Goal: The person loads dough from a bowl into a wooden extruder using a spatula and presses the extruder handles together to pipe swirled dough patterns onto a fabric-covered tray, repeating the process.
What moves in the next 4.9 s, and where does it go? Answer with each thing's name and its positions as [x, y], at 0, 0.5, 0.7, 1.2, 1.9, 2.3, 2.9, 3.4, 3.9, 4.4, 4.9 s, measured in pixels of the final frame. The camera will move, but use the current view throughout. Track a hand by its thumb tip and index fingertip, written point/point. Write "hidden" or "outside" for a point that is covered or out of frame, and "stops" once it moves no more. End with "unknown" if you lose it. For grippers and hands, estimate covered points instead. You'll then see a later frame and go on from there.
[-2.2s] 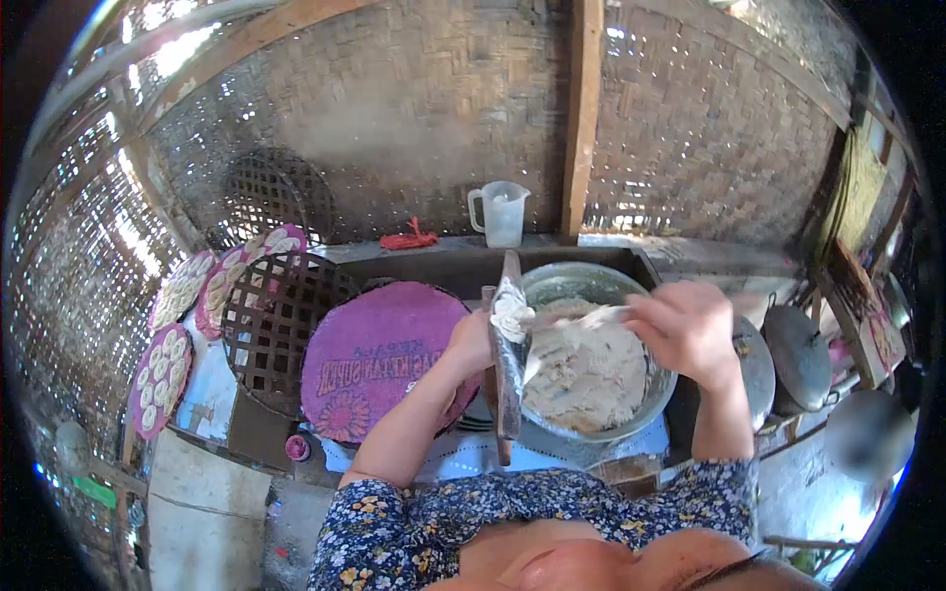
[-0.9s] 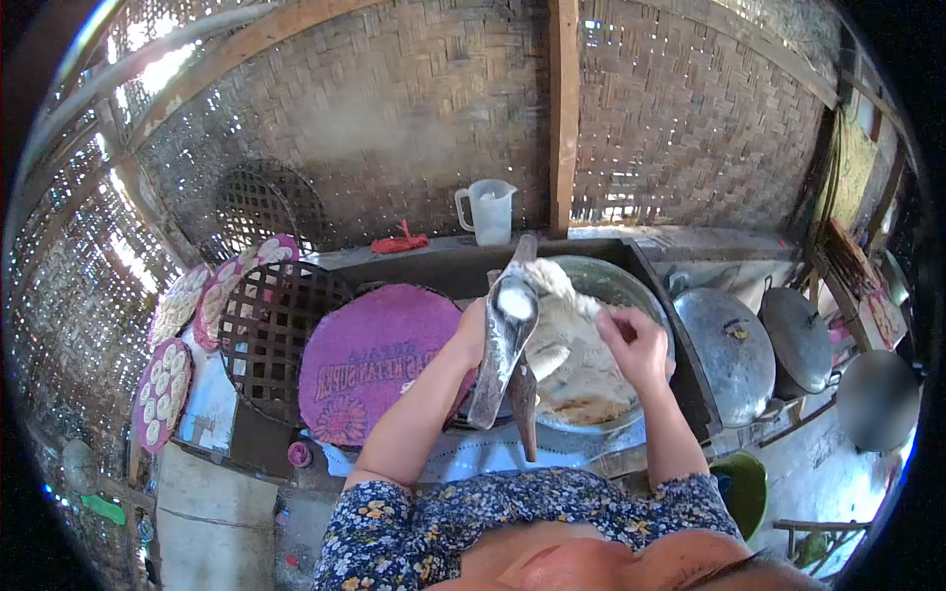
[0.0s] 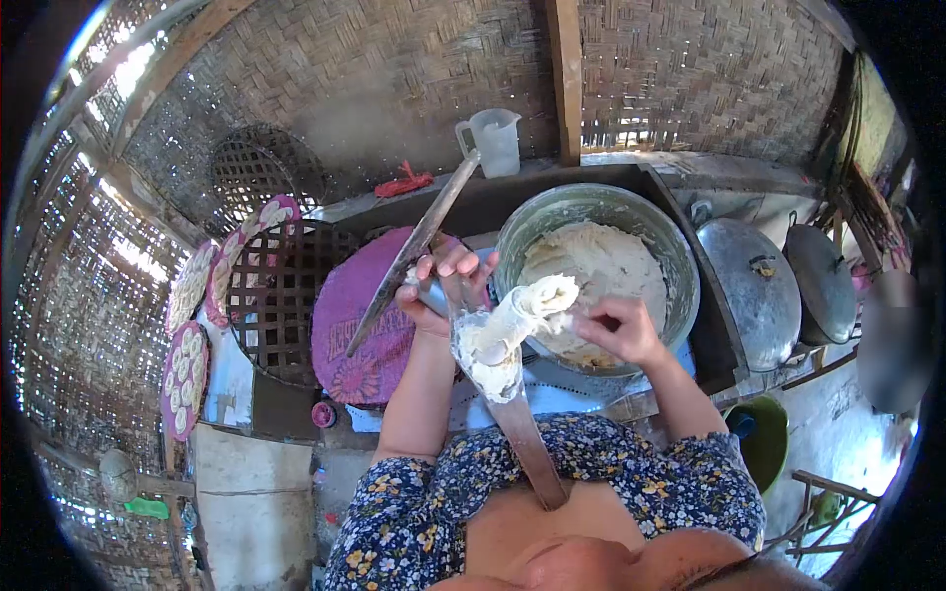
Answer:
dark wooden extruder handle with metal barrel: [414, 256] [400, 232] [479, 276] [589, 312] [370, 259] [324, 407] [379, 399] [427, 350] [390, 342] [363, 329] [320, 382]
wooden extruder handle with white plunger: [495, 362] [532, 269] [563, 237] [549, 232] [536, 348] [644, 264] [626, 250] [543, 288] [402, 320] [362, 302] [304, 317]
wooden-handled spatula: [576, 318] [608, 323] [607, 306] [589, 301] [629, 335] stops
left hand: [413, 292]/[424, 282] [461, 249]/[450, 220] [519, 280]/[509, 230] [557, 305]/[558, 289] [415, 315]/[404, 254] [364, 417]/[346, 347] [405, 411]/[395, 347] [439, 366]/[434, 318] [405, 363]/[386, 312] [378, 339]/[360, 308] [223, 353]/[189, 263]
right hand: [580, 332]/[587, 320] [623, 336]/[625, 335] [619, 324]/[620, 326] [608, 319]/[610, 318] [606, 297]/[492, 348] [633, 273]/[647, 240] [615, 257]/[641, 212] [527, 316]/[555, 245] [429, 381]/[385, 299] [382, 384]/[378, 281] [451, 359]/[425, 374]

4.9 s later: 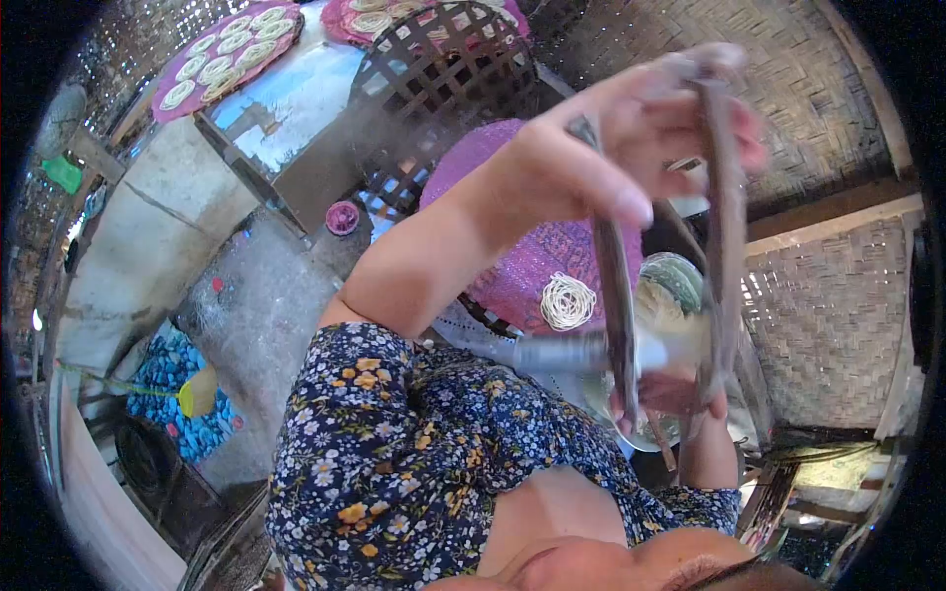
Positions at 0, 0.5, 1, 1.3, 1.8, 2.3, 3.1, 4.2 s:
dark wooden extruder handle with metal barrel: [619, 340] [556, 273] [575, 280] [587, 233] [605, 288] [571, 279] [594, 233] [515, 189]
wooden extruder handle with white plunger: [720, 303] [613, 260] [635, 270] [652, 242] [658, 295] [627, 310] [653, 222] [577, 189]
left hand: [643, 209]/[730, 52] [455, 82]/[507, 96] [418, 68]/[501, 87] [429, 25]/[505, 42] [483, 86]/[578, 127] [575, 247]/[571, 257] outside/[598, 16] [328, 31]/outside
right hand: [711, 425]/[611, 366] [659, 349]/[600, 315] [679, 401]/[628, 345] [686, 384]/[655, 319] [678, 420]/[650, 364] [663, 408]/[645, 340] [672, 341]/[610, 305] [644, 313]/[612, 268]

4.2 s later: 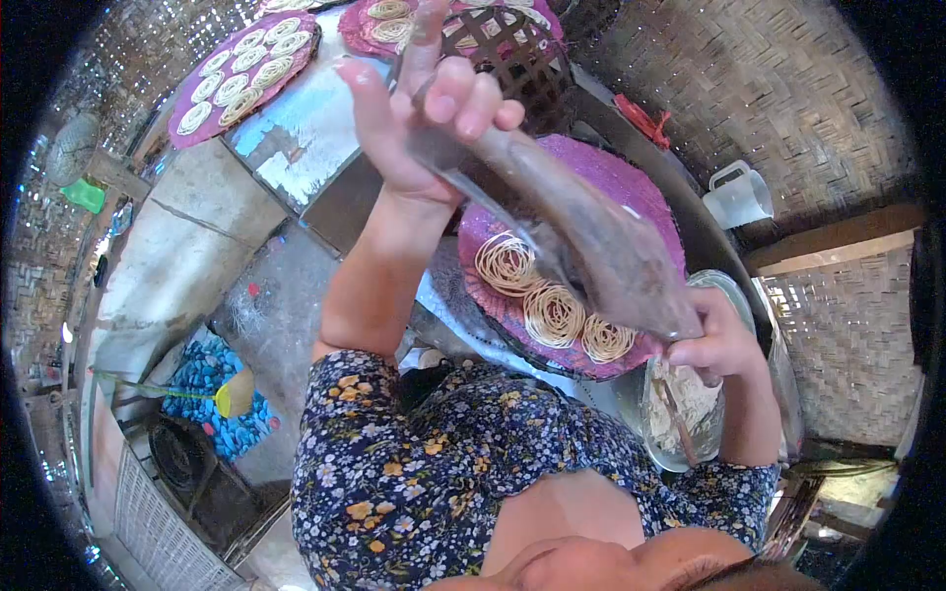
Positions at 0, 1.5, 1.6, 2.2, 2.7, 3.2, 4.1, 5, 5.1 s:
dark wooden extruder handle with metal barrel: [544, 251] [601, 184] [608, 185] [608, 239] [632, 224] [655, 215] [646, 209] [745, 199] [786, 296]
wooden extruder handle with white plunger: [609, 251] [651, 226] [660, 226] [638, 227] [668, 228] [692, 229] [680, 255] [754, 245] [820, 316]
left hand: [325, 86]/outside [534, 231]/[522, 216] [531, 229]/[524, 202] [502, 53]/[575, 53] [483, 12]/[579, 10] outside [650, 218]/[642, 229] [742, 279]/[742, 228] [763, 300]/[774, 265]
right hand: [672, 364]/[645, 307] [680, 322]/[661, 285] [689, 325]/[666, 294] [676, 276]/[658, 315] [700, 299]/[692, 323] [710, 310]/[703, 282] [708, 336]/[699, 324] [732, 343]/[721, 322] [804, 355]/[813, 316]

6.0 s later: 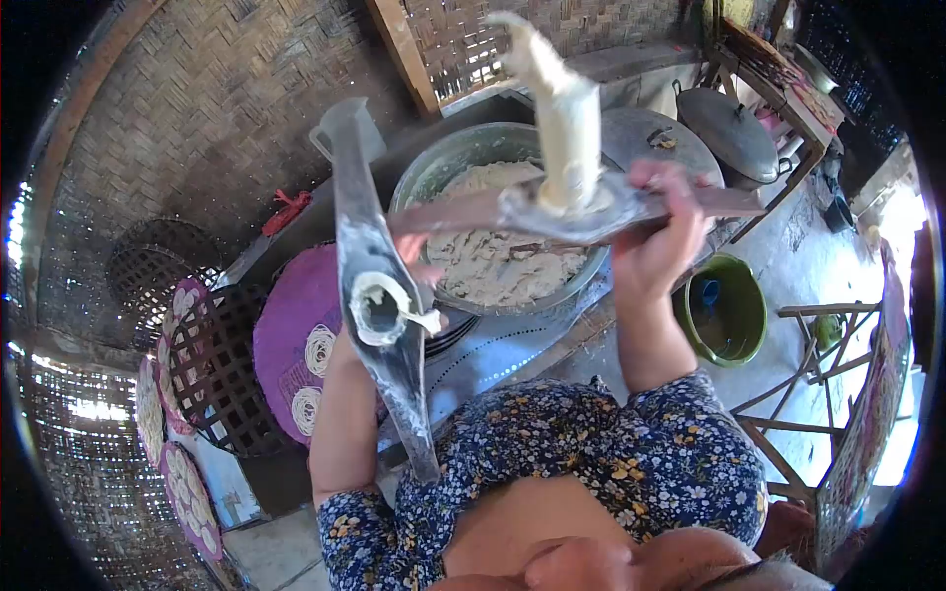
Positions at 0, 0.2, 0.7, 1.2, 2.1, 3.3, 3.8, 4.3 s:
dark wooden extruder handle with metal barrel: [380, 307] [281, 303] [287, 367] [308, 380] [430, 265] [444, 221] [415, 216] [444, 228]
wooden extruder handle with white plunger: [571, 204] [449, 218] [395, 332] [397, 350] [433, 333] [453, 304] [455, 292] [455, 308]
wooden-handled spatula: [550, 248] [573, 244] [620, 233] [606, 256] [526, 167] [520, 159] [529, 159] [505, 162]
left hand: [406, 287]/[416, 252] [334, 290]/[318, 242] [325, 357]/[307, 306] [324, 358]/[332, 335] [440, 280]/[419, 238] [434, 225]/[423, 217] [438, 229]/[424, 203] [447, 231]/[434, 212]
right hand: [669, 183]/[690, 171] [517, 246]/[515, 216] [612, 227]/[611, 227] [578, 263]/[583, 260] [533, 185]/[515, 166] [502, 194]/[492, 189] [556, 165]/[564, 146] [502, 186]/[501, 174]

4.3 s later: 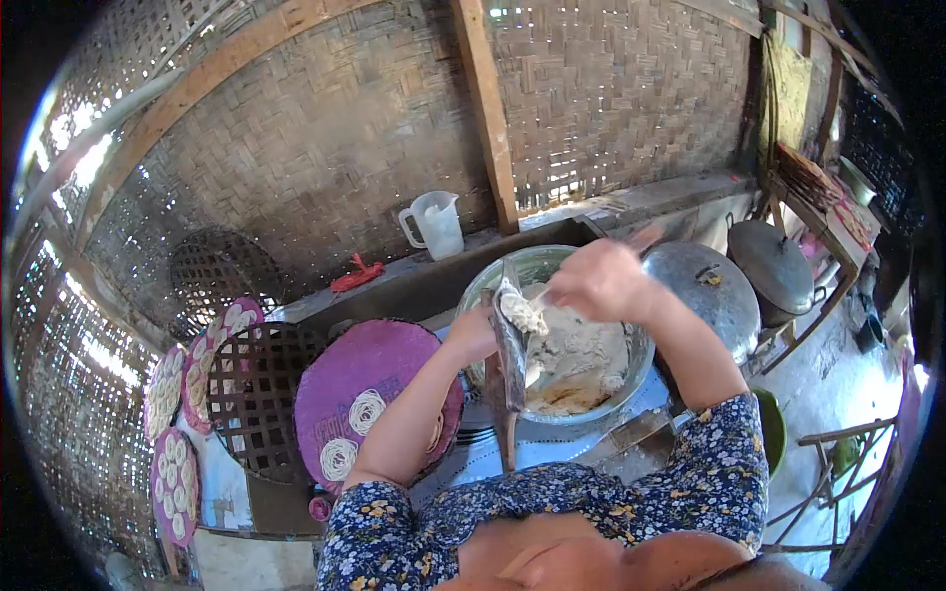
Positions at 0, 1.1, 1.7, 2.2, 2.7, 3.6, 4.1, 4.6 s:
dark wooden extruder handle with metal barrel: [508, 328] [487, 297] [422, 303] [324, 353] [367, 411] [421, 412] [429, 394] [393, 349]
wooden extruder handle with white plunger: [503, 396] [518, 376] [484, 376] [449, 400] [575, 307] [593, 306] [491, 353] [382, 335]
wooden-handled spatula: [569, 284] [561, 341] [601, 334] [606, 392] stops
left hand: [511, 331]/[502, 314] [486, 314]/[486, 305] [455, 326]/[448, 310] [377, 380]/[354, 295] [389, 413]/[396, 365] [432, 431]/[421, 364] [438, 412]/[426, 363] [401, 364]/[384, 327]
right hand: [567, 302]/[568, 293] [560, 348]/[570, 341] [593, 348]/[606, 343] [530, 359]/[441, 393] [561, 322]/[585, 277] [574, 317]/[602, 271] [488, 391]/[489, 304] [410, 402]/[373, 319]

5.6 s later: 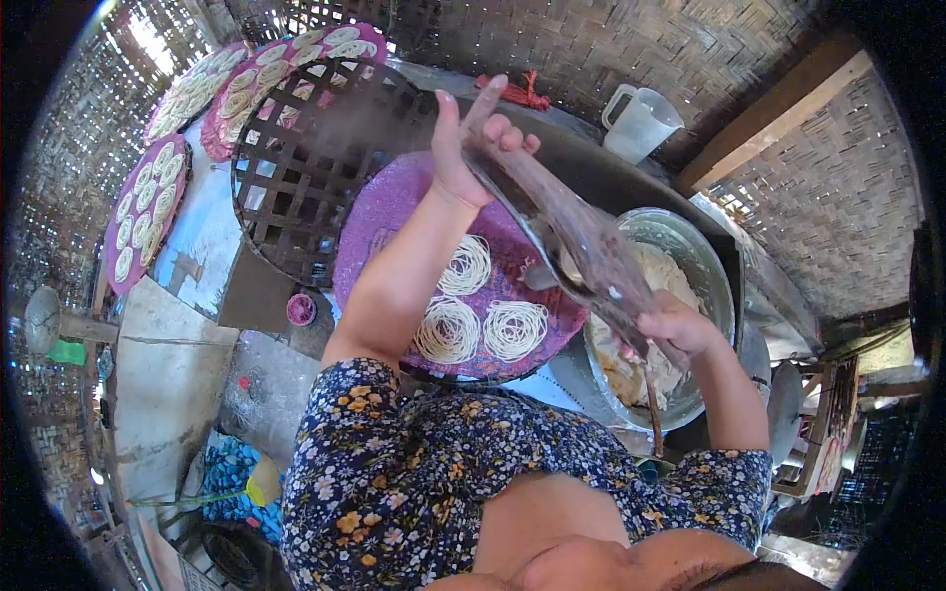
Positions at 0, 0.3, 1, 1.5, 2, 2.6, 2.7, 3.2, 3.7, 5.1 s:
dark wooden extruder handle with metal barrel: [556, 262] [562, 235] [575, 257] [582, 269] [612, 239] [680, 259] [688, 268] [682, 283] [640, 323] [584, 367]
wooden extruder handle with white plunger: [599, 251] [607, 231] [623, 254] [632, 293] [651, 263] [707, 273] [716, 276] [713, 287] [677, 328] [628, 369]
round tray covered in purple printed fabric: [461, 266] [461, 266] [461, 266] [461, 266] [461, 266] [461, 266] [461, 266] [460, 266] [467, 270] [472, 340]
left hand: [436, 94]/[502, 79] [405, 53]/[486, 28] [377, 33]/[492, 1] [590, 164]/[616, 189] [587, 244]/[574, 256] [352, 250]/[302, 219] [326, 315]/[268, 306] [348, 311]/[298, 276] [365, 166]/[344, 125] [389, 115]/[499, 113]
right hand: [646, 323]/[616, 323] [656, 332]/[634, 292] [652, 361]/[636, 291] [662, 389]/[652, 337] [669, 358]/[665, 314] [703, 361]/[687, 335] [707, 356]/[690, 341] [704, 370]/[679, 352] [675, 422]/[648, 395] [665, 429]/[659, 384]

